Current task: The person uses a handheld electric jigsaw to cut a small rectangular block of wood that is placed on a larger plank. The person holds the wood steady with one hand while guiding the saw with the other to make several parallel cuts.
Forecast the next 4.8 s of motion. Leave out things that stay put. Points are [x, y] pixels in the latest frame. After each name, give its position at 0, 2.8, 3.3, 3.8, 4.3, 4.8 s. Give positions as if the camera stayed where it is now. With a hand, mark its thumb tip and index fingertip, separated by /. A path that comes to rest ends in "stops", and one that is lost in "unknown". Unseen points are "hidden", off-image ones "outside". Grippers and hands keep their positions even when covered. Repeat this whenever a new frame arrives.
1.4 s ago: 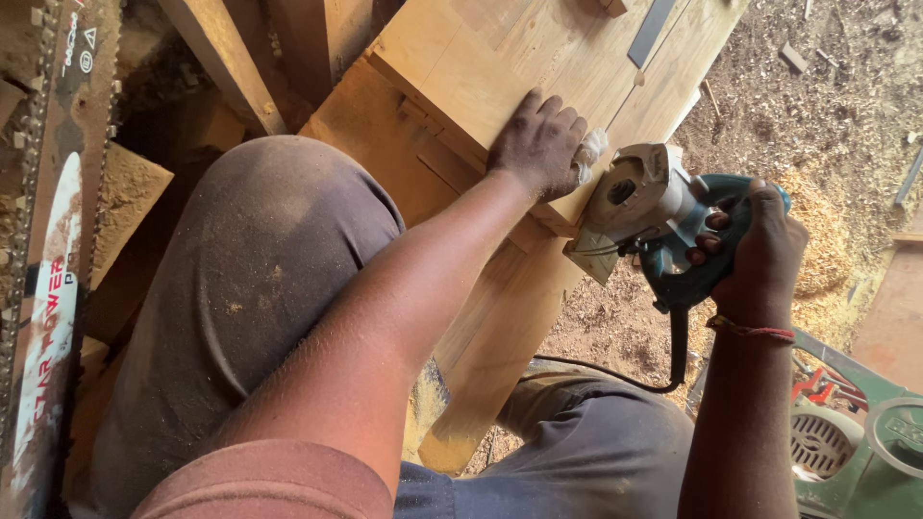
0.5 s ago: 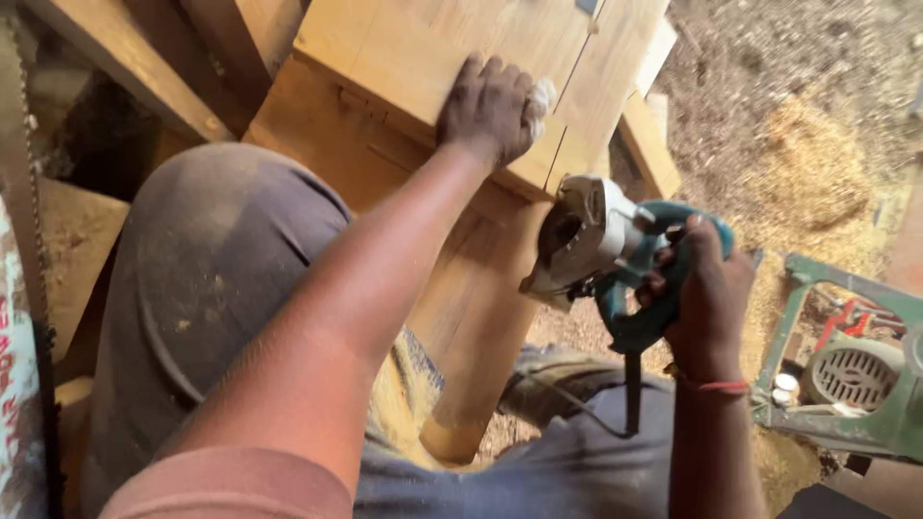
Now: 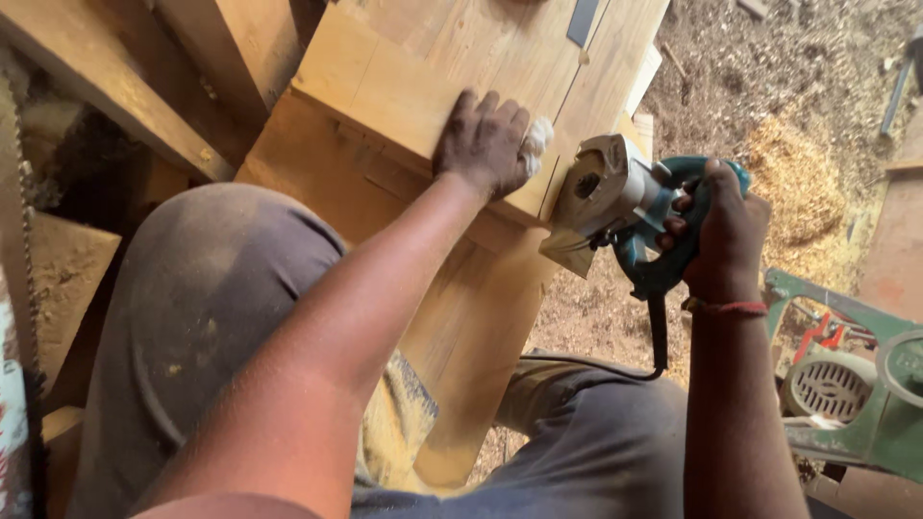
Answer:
teal handheld electric saw: [642, 213] hidden [645, 184] [589, 165] [585, 172] [589, 165]
rectangular wooden block: [425, 115] [449, 21] [434, 33] [432, 35] [442, 41] [448, 39]
left hand: [524, 144]/[512, 131] [507, 63]/[500, 33] [507, 58]/[490, 33] [513, 39]/[502, 29] [522, 39]/[505, 27] [528, 44]/[506, 25]

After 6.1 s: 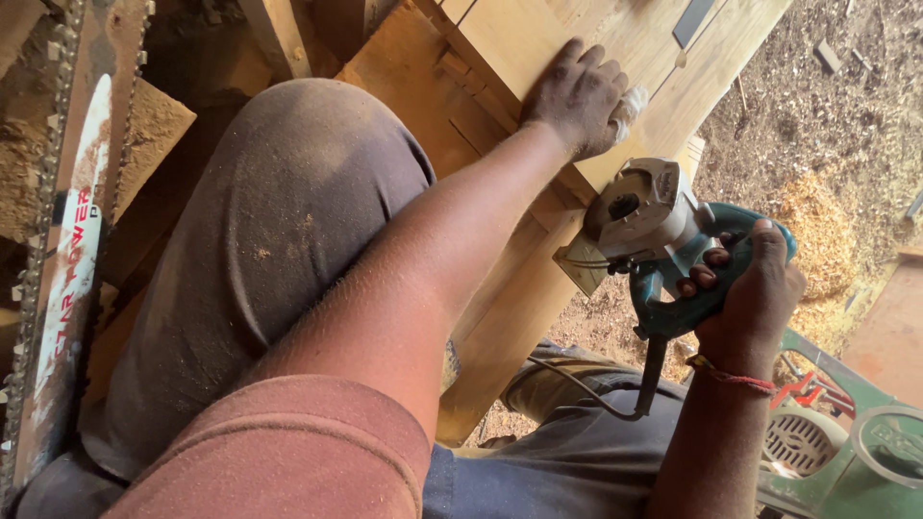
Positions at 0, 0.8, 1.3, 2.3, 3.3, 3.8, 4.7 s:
teal handheld electric saw: [668, 242] [677, 234] [688, 222] [766, 141] [671, 250] [673, 235] [686, 218]
left hand: [625, 107]/[602, 91] [628, 112]/[607, 96] [626, 116]/[606, 97] [623, 115]/[611, 109] [618, 109]/[600, 101] stops
right hand: [769, 225]/[736, 235] [781, 213]/[748, 221] [791, 202]/[758, 212] [875, 120]/[825, 129] [764, 230]/[732, 241] [769, 214]/[735, 226] [785, 196]/[750, 208]

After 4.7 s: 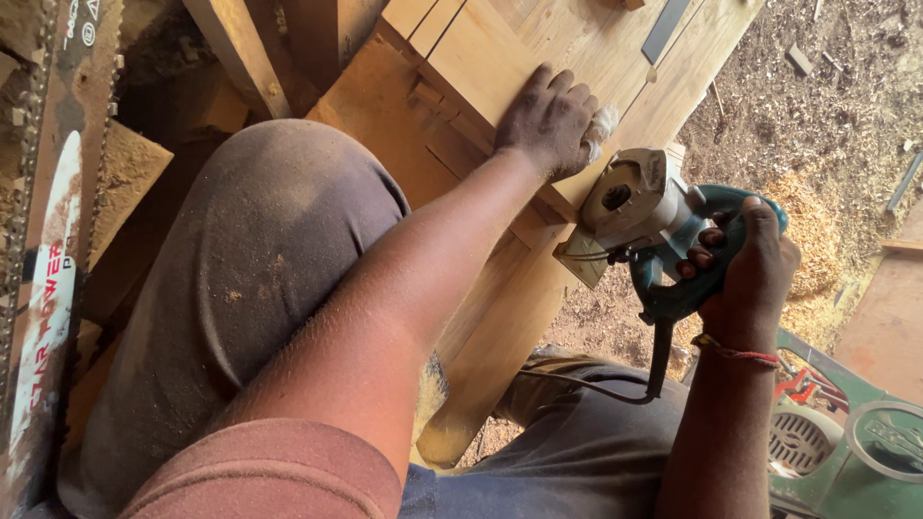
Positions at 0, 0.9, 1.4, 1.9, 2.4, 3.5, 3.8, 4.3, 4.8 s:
teal handheld electric saw: [663, 228] [701, 239] [715, 321] [730, 291] [804, 352] [748, 409] [719, 386] [764, 328] [673, 305]
rectangular wooden block: [502, 98] [501, 105] [538, 118] [516, 153] [538, 185] [509, 156] [512, 165] [549, 113] [527, 108]
left hand: [594, 127]/[572, 117] [585, 131]/[575, 122] [622, 158]/[614, 150] [611, 200]/[602, 181] [567, 230]/[576, 187] [571, 174]/[562, 158] [578, 190]/[578, 160] [600, 143]/[602, 115] [595, 136]/[585, 118]
right hand: [758, 204]/[725, 215] [811, 216]/[774, 222] [817, 313]/[774, 320] [847, 270]/[798, 272] outside/[886, 370] [856, 431]/[818, 427] [809, 404]/[783, 409] [913, 339]/[854, 316] [770, 283]/[732, 289]

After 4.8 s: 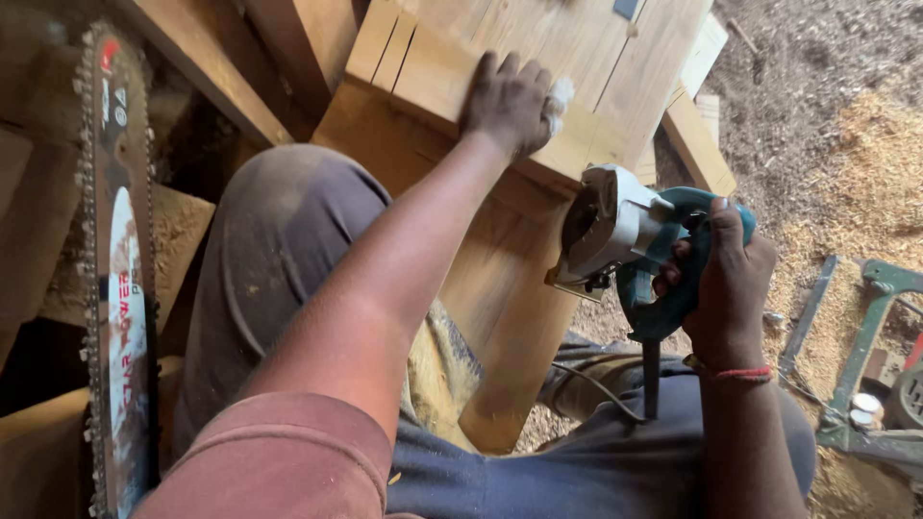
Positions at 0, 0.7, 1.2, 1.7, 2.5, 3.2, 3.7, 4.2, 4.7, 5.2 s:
teal handheld electric saw: [637, 245] [633, 241] [633, 234] [626, 231] [625, 215] [635, 199] [644, 193] [655, 182] [694, 123] [636, 235]
rectangular wooden block: [476, 94] [485, 114] [491, 110] [487, 111] [481, 112] [462, 109] [459, 112] [462, 105] [448, 126] [453, 113]
right hand: [725, 200]/[694, 216] [715, 207]/[688, 219] [712, 196]/[690, 213] [705, 191]/[680, 209] [708, 177]/[683, 195] [720, 158]/[695, 178] [731, 148]/[705, 167] [741, 134]/[718, 153] [802, 75]/[775, 91] [714, 203]/[686, 214]

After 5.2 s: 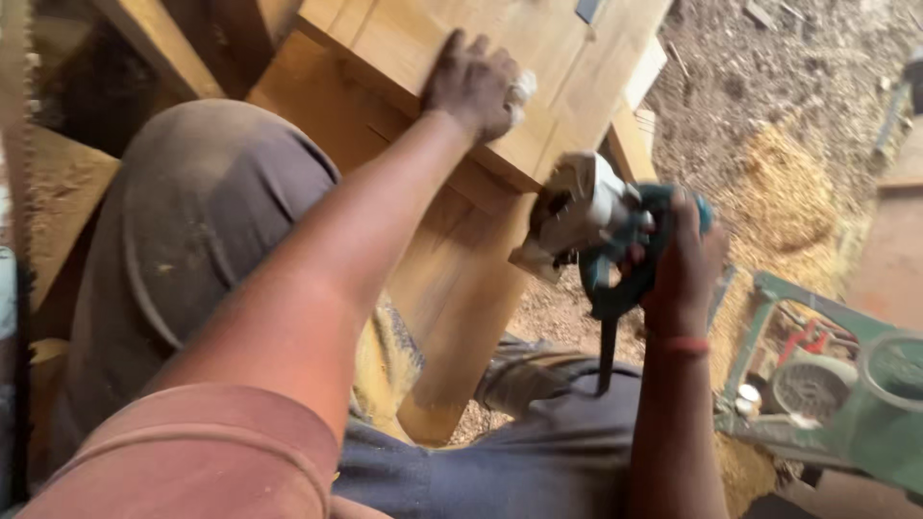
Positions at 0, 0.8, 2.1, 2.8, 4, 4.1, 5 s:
teal handheld electric saw: [603, 231] [689, 154] [745, 298] [727, 291] [737, 283] [737, 284] [717, 280]
rectangular wooden block: [430, 79] [452, 163] [688, 73] outside stops
left hand: [506, 103]/[492, 96] [487, 159]/[480, 124] outside outside outside outside outside
right hand: [681, 205]/[652, 214] [794, 150]/[749, 153] [793, 321]/[783, 317] [772, 321]/[764, 317] [796, 292]/[792, 286] [793, 293]/[789, 287] [766, 302]/[763, 297]

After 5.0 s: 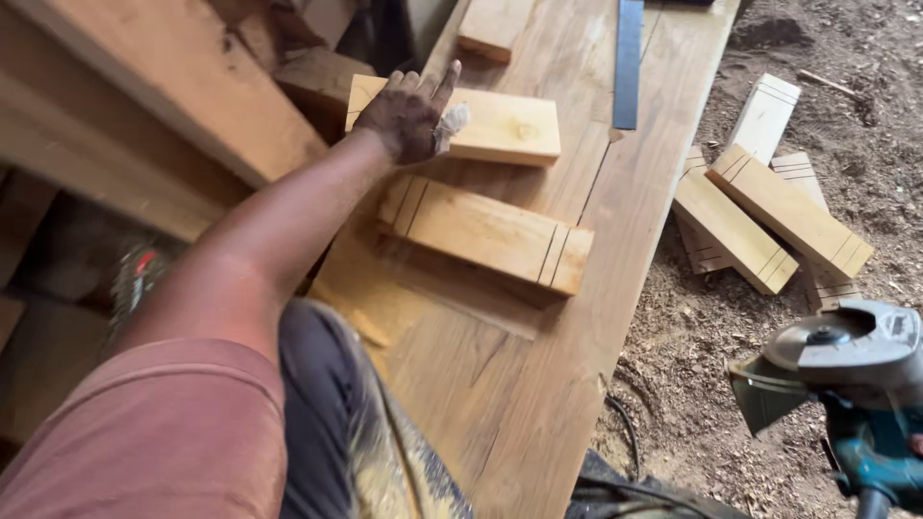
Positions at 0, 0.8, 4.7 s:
teal handheld electric saw: [844, 382] [826, 390] [563, 333]
rectangular wooden block: [454, 121] [412, 240] hidden
left hand: [450, 123]/[443, 62] [471, 226]/[456, 192] unknown
right hand: outside outside [598, 290]/[593, 304]

